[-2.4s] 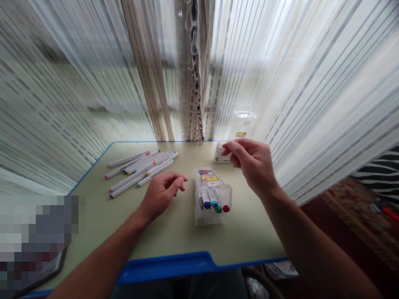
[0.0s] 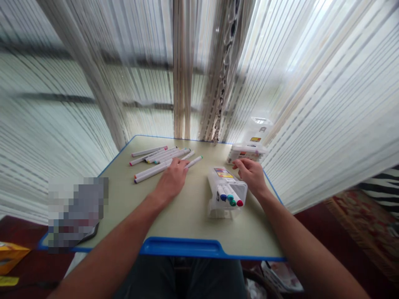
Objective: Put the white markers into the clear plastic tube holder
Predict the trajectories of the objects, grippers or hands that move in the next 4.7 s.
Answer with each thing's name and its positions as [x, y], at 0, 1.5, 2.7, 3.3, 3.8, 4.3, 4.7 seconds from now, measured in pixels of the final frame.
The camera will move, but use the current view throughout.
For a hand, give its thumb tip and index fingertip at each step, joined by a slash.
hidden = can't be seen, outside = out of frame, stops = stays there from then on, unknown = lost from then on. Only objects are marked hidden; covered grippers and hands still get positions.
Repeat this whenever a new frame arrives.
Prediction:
white marker with green ends: [188, 166] [217, 94] [221, 92] [214, 101] [219, 101] [228, 89] [229, 85]
left hand: [187, 168]/[191, 163] [197, 102]/[206, 106] [199, 104]/[205, 103] [208, 105]/[208, 106] [208, 105]/[209, 106] [199, 98]/[207, 98] [191, 88]/[206, 90]
right hand: [235, 160]/[233, 166] [250, 96]/[244, 101] [248, 104]/[243, 103] [241, 108]/[242, 105] [239, 106]/[241, 105] [251, 101]/[241, 100] [266, 94]/[243, 96]

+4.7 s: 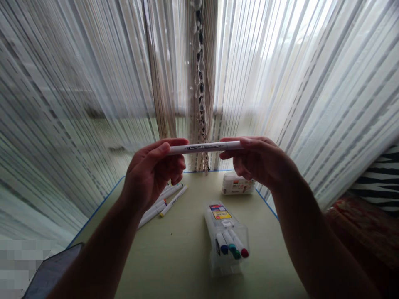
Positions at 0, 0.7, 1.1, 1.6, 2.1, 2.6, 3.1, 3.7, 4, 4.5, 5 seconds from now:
left hand: [171, 144]/[187, 141] [182, 148]/[190, 148] [190, 156]/[191, 151] [185, 153]/[190, 150] [177, 149]/[188, 146] [174, 145]/[188, 145] [188, 154]/[190, 149] [188, 154]/[188, 149] [185, 152]/[187, 148] [177, 146]/[187, 145] [178, 147]/[186, 144]
right hand: [240, 141]/[222, 141] [228, 143]/[219, 143] [223, 150]/[219, 147] [224, 149]/[219, 146] [230, 143]/[220, 143] [234, 139]/[220, 141] [224, 146]/[220, 143] [223, 148]/[219, 144] [226, 146]/[221, 144] [234, 141]/[222, 141] [233, 141]/[222, 141]

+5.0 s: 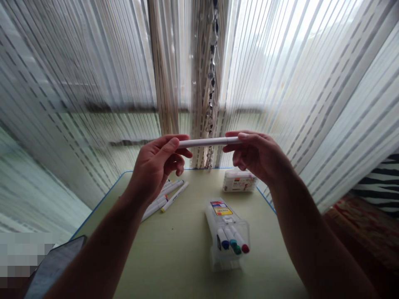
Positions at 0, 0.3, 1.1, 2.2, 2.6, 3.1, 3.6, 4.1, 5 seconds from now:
left hand: [181, 141]/[189, 139] [185, 142]/[191, 141] [192, 151]/[192, 147] [180, 140]/[190, 140] [189, 146]/[192, 144] [196, 154]/[194, 148] [191, 149]/[193, 145] [183, 143]/[191, 141] [181, 140]/[191, 140]
right hand: [237, 137]/[226, 137] [231, 141]/[226, 138] [228, 143]/[223, 141] [238, 136]/[225, 137] [229, 140]/[224, 140] [226, 146]/[224, 144] [229, 144]/[225, 142] [234, 140]/[227, 139] [241, 136]/[228, 136]

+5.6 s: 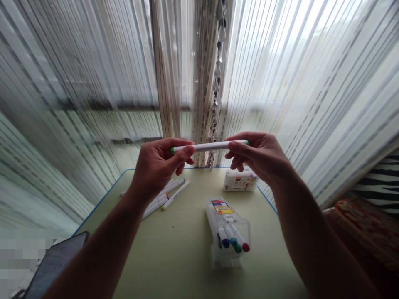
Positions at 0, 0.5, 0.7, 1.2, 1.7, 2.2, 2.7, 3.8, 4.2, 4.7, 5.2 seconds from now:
left hand: [195, 151]/[195, 146] [194, 150]/[195, 146] [194, 149]/[194, 144] [189, 142]/[194, 142] [183, 140]/[192, 139] [193, 147]/[194, 142] [195, 152]/[196, 146] [195, 150]/[194, 146] [195, 151]/[194, 144] [184, 137]/[192, 137] [181, 139]/[194, 140]
right hand: [229, 145]/[225, 143] [229, 144]/[225, 142] [231, 142]/[226, 140] [238, 137]/[227, 137] [243, 136]/[227, 135] [237, 135]/[227, 136] [230, 144]/[226, 143] [229, 146]/[224, 142] [230, 144]/[224, 142] [238, 134]/[224, 136] [237, 134]/[227, 136]

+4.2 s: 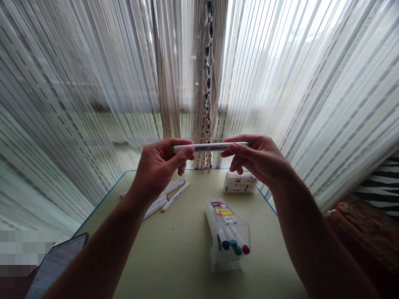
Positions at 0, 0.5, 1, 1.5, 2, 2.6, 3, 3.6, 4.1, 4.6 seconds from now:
left hand: [195, 152]/[194, 146] [184, 139]/[192, 139] [181, 141]/[193, 141] [198, 153]/[197, 144] [209, 165]/[204, 151] [212, 170]/[209, 153] [201, 159]/[198, 148] [198, 159]/[196, 156] [199, 158]/[198, 157] [208, 162]/[201, 153]
right hand: [229, 146]/[223, 143] [238, 136]/[223, 137] [237, 136]/[226, 138] [229, 145]/[226, 144] [227, 146]/[223, 146] [226, 148]/[222, 148] [227, 145]/[226, 147] [217, 159]/[219, 149] [217, 160]/[219, 151] [230, 146]/[227, 146]

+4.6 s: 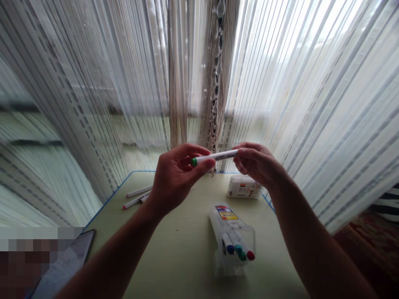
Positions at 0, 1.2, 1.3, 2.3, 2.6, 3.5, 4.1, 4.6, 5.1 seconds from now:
white marker with green ends: [218, 156] [219, 159] [220, 158] [213, 149] [214, 150] [255, 180] [335, 271] [299, 279] [264, 260]
left hand: [216, 165]/[210, 156] [206, 168]/[204, 166] [206, 168]/[204, 165] [195, 147]/[196, 147] [190, 144]/[192, 144] [214, 158]/[215, 160] [237, 192]/[235, 191] [236, 195]/[236, 195] [237, 197]/[237, 198]
right hand: [237, 151]/[234, 151] [225, 163]/[227, 156] [228, 159]/[229, 154] [231, 158]/[231, 146] [233, 159]/[234, 147] [294, 189]/[290, 180] [385, 298]/[381, 278] outside [284, 292]/[275, 275]

